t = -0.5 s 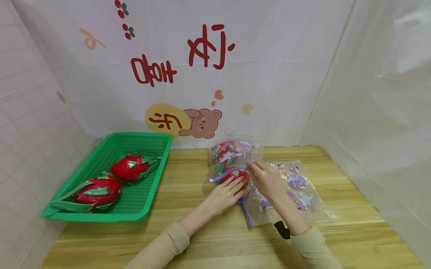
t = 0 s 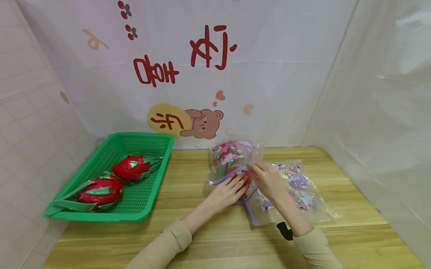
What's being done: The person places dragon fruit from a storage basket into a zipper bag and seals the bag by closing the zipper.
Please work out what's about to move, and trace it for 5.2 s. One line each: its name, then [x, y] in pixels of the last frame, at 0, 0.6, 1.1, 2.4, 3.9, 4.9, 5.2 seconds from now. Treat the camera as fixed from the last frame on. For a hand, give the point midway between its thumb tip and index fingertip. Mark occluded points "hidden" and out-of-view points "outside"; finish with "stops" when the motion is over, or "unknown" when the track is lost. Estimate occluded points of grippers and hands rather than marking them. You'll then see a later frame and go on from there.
left hand: [244, 190] [248, 188] [247, 186] [228, 188] [202, 186] [202, 185] [198, 184]
right hand: [249, 169] [249, 167] [247, 167] [254, 173] [268, 192] [210, 189] [226, 186]

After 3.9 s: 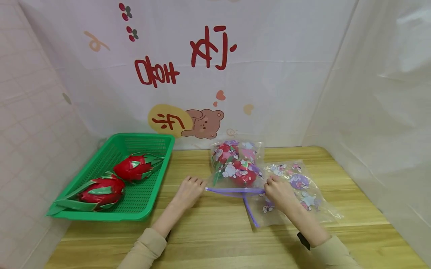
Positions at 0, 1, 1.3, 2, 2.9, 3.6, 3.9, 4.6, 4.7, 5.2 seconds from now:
clear printed zipper bag: [292, 193] [292, 193] [292, 193] [292, 193] [292, 193] [292, 193] [292, 193] [292, 193] [292, 193] [285, 201]
left hand: [203, 185] [203, 185] [199, 184] [205, 183] [198, 178] [201, 183] [231, 202] [253, 221] stops
right hand: [269, 192] [211, 188] [226, 186] [234, 185] [271, 179] [256, 182] [240, 166] [227, 163] [227, 163] [238, 157]

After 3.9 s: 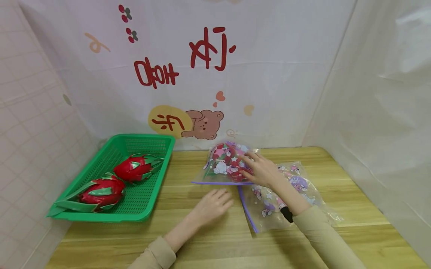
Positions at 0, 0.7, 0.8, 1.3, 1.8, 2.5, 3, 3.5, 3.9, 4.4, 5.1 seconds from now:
red dragon fruit: [240, 173] [240, 173] [240, 173] [240, 172] [252, 172] [305, 171] [310, 173] [316, 172] stops
clear printed zipper bag: [230, 164] [229, 162] [229, 162] [233, 161] [244, 162] [298, 161] [301, 162] [309, 167] stops
clear printed zipper bag: [286, 198] [286, 198] [286, 198] [284, 201] [277, 202] [271, 200] [270, 199] [270, 199] [270, 199] [270, 198] [252, 185]
left hand: [231, 203] [253, 222] [252, 222] [249, 222] [244, 223] [239, 222] [237, 222] [226, 207] [168, 172] [162, 175] [162, 175]
right hand: [240, 166] [226, 164] [227, 163] [238, 157] [257, 149] [314, 147] [318, 153] [271, 169] [232, 201] [234, 203] [224, 179]

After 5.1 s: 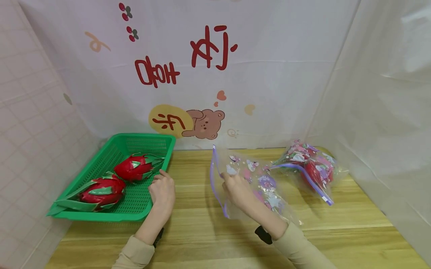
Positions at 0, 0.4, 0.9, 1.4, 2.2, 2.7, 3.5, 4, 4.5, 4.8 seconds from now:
clear printed zipper bag: [253, 185] [233, 173] [231, 174] [228, 173] [225, 171] stops
left hand: [163, 175] [163, 176] [200, 174] [211, 181] [213, 189] [213, 191] [207, 193] [174, 164] [147, 164] [146, 169]
right hand: [224, 179] [220, 172] [225, 172] [230, 170] [240, 167] [237, 162] stops

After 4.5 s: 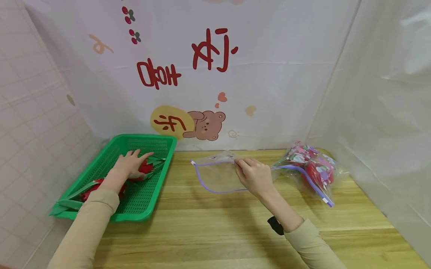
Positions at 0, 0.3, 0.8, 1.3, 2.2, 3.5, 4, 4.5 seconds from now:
red dragon fruit: [137, 168] [138, 168] [138, 167] [139, 157] [163, 160] [199, 186] [205, 184] [206, 183]
left hand: [148, 164] [147, 170] [146, 168] [146, 157] [169, 164] [203, 194] [210, 192] [212, 189]

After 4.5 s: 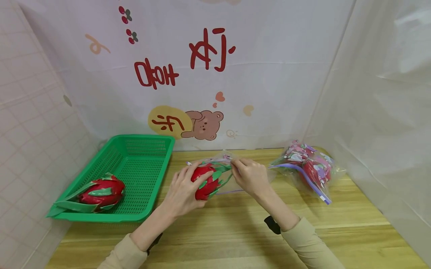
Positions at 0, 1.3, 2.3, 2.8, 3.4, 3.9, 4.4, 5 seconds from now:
red dragon fruit: [205, 182] [212, 188] [211, 190] [212, 191] [214, 187] [217, 187] [217, 184] [218, 184]
left hand: [211, 188] [219, 197] [217, 197] [215, 199] [218, 193] [221, 195] [221, 194] [223, 192]
right hand: [232, 165] [230, 164] [232, 175] [232, 176] [233, 175] [234, 173] [238, 172] [234, 174]

